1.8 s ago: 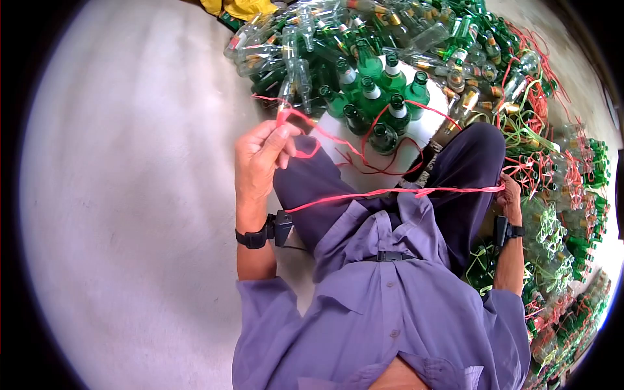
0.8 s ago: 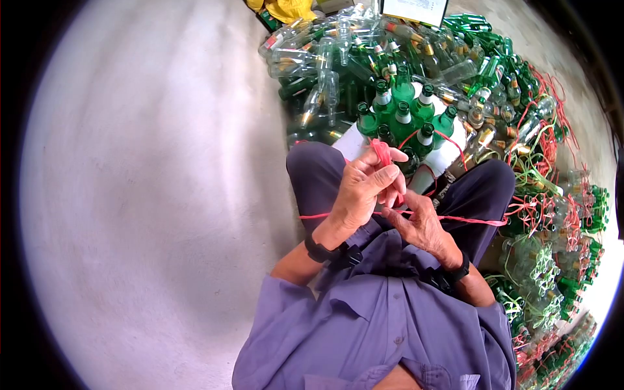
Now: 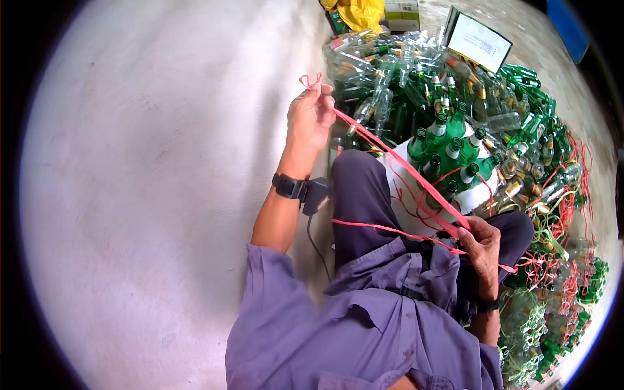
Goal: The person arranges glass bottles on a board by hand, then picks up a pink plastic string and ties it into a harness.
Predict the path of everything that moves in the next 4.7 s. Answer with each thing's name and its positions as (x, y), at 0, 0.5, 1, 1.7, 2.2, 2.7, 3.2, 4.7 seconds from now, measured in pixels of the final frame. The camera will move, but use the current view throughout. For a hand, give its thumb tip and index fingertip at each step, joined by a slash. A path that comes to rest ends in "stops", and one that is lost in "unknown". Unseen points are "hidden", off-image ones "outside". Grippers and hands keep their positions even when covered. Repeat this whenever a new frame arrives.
pink plastic string: (405, 166) (411, 158) (395, 154) (448, 146) (405, 139) (373, 154) (390, 171) (490, 133)
left hand: (315, 81)/(327, 86) (305, 86)/(313, 88) (292, 74)/(305, 72) (323, 86)/(333, 92) (413, 195)/(400, 168) (402, 182)/(413, 185) (366, 150)/(369, 150) (393, 89)/(379, 100)
right hand: (460, 229)/(458, 223) (502, 225)/(497, 232) (481, 233)/(479, 243) (510, 203)/(500, 209) (400, 82)/(392, 88) (391, 109)/(381, 125) (424, 194)/(418, 208) (592, 213)/(590, 212)

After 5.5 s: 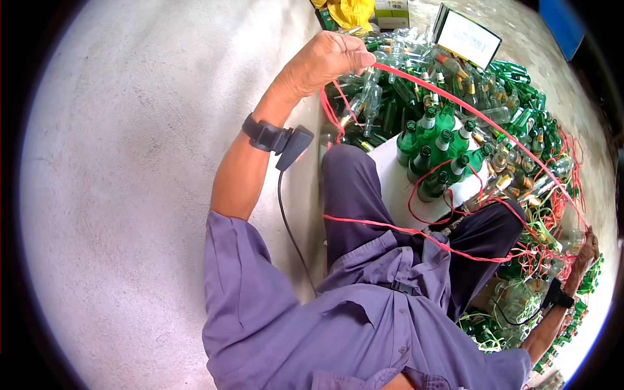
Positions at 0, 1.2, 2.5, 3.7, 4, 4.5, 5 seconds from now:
pink plastic string: (478, 115) (417, 149) (390, 166) (375, 204) (374, 223) (386, 228) (397, 231)
left hand: (377, 58)/(358, 71) (331, 78)/(333, 101) (331, 97)/(330, 123) (285, 169)/(319, 174) (383, 198)/(391, 153) (411, 190)/(409, 187) (401, 180)/(404, 191)
right hand: (591, 228)/(588, 225) (413, 140)/(411, 127) (359, 144)/(344, 140) (420, 172)/(419, 185) (411, 170)/(414, 180) (419, 182)/(420, 196) (428, 185)/(427, 198)

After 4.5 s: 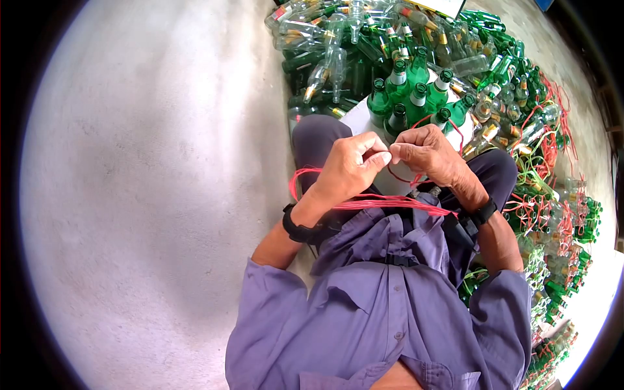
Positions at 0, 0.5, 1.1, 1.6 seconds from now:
pink plastic string: (366, 203) (378, 205) stops
left hand: (388, 155)/(385, 153) (374, 147)/(380, 159) (366, 144)/(378, 138) (381, 157)/(391, 147)
right hand: (395, 145)/(399, 161) (407, 147)/(408, 162) (401, 158)/(397, 169) (394, 177)/(398, 184)

